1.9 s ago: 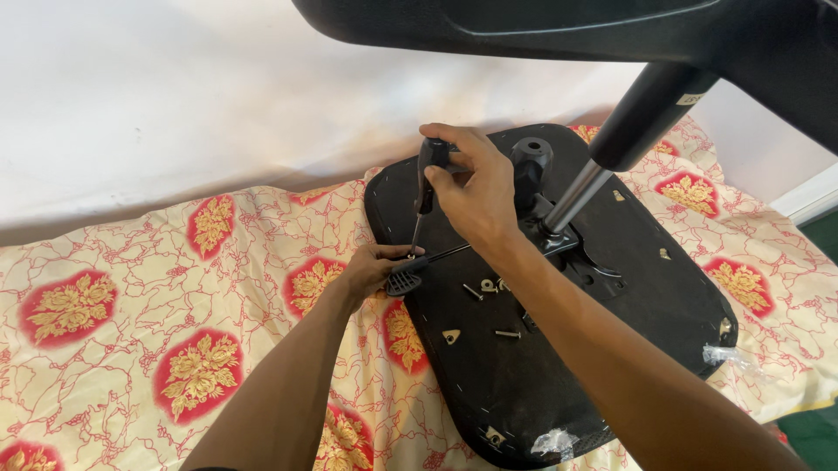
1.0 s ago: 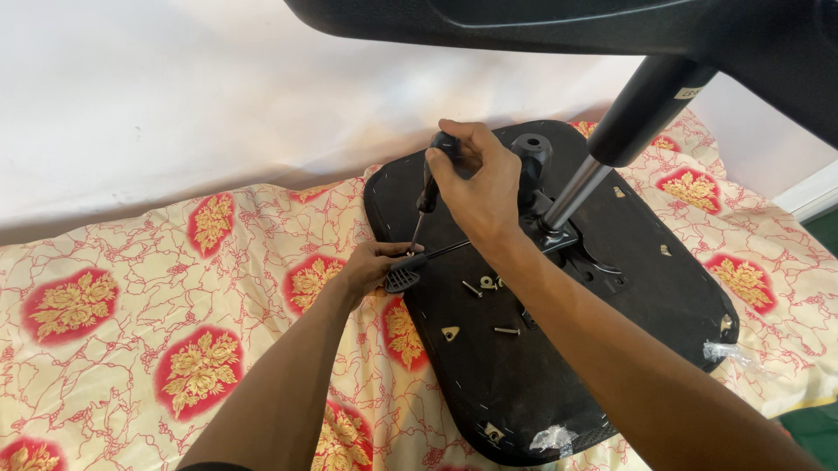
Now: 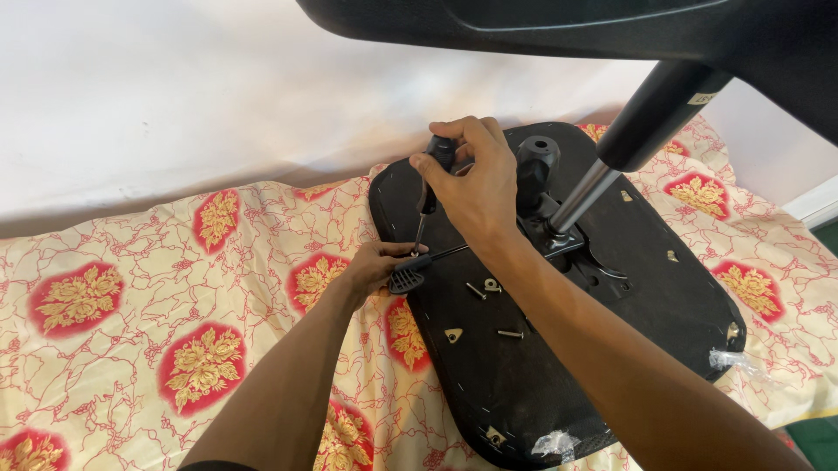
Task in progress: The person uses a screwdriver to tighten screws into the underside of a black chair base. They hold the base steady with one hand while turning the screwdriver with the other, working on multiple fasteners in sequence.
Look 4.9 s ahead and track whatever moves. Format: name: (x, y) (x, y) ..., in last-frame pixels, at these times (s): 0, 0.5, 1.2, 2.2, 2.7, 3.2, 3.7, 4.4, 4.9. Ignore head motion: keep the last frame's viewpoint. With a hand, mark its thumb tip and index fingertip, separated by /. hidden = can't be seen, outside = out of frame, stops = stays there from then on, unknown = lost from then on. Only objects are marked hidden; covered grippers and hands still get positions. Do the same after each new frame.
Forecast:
black-handled screwdriver: (431, 191) (423, 192) (419, 202) (414, 202) (406, 202) (408, 203) (411, 199) stops
right hand: (414, 161)/(433, 131) (415, 158)/(421, 125) (407, 164)/(422, 142) (404, 168)/(413, 130) (411, 172)/(398, 139) (396, 171)/(410, 144) (412, 168)/(415, 128) (413, 174)/(429, 125) (410, 163)/(424, 143)

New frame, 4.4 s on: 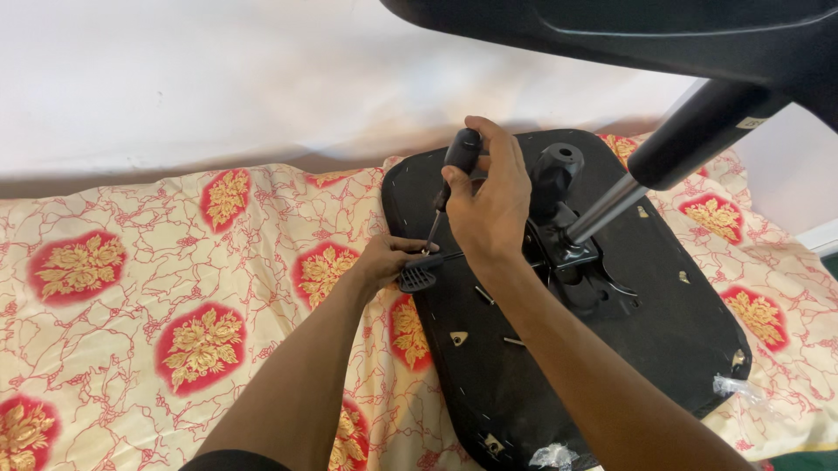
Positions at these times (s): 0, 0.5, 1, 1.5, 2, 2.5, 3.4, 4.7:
black-handled screwdriver: (446, 187) (443, 193) (443, 206) (436, 204) (428, 201) (435, 202) (438, 203) (447, 193)
right hand: (445, 169)/(468, 121) (443, 158)/(459, 140) (451, 129)/(449, 156) (417, 131)/(434, 144) (413, 131)/(425, 151) (441, 115)/(445, 137) (442, 133)/(438, 146) (453, 139)/(450, 152)

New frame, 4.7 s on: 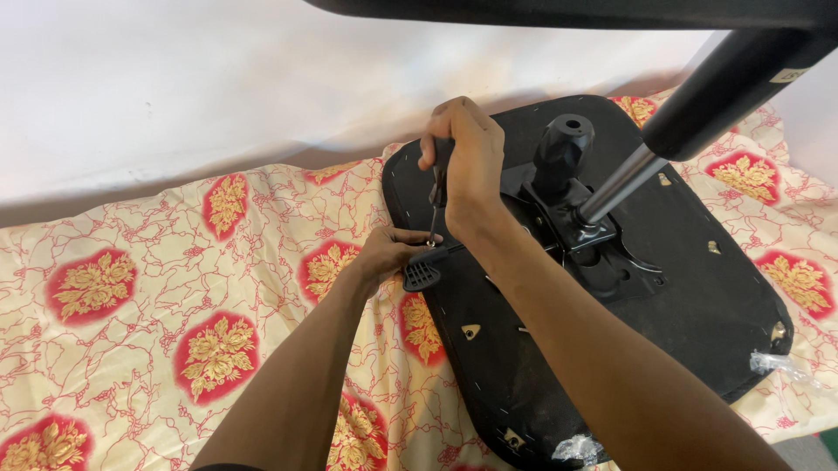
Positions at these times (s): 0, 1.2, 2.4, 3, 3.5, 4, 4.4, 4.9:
black-handled screwdriver: (440, 181) (419, 177) (451, 167) (442, 168) stops
right hand: (441, 122)/(439, 136) (413, 109)/(414, 130) (496, 85)/(460, 102) (477, 77)/(454, 114) (470, 83)/(433, 117) (472, 101)/(454, 109) (464, 86)/(462, 109) (478, 87)/(443, 107)

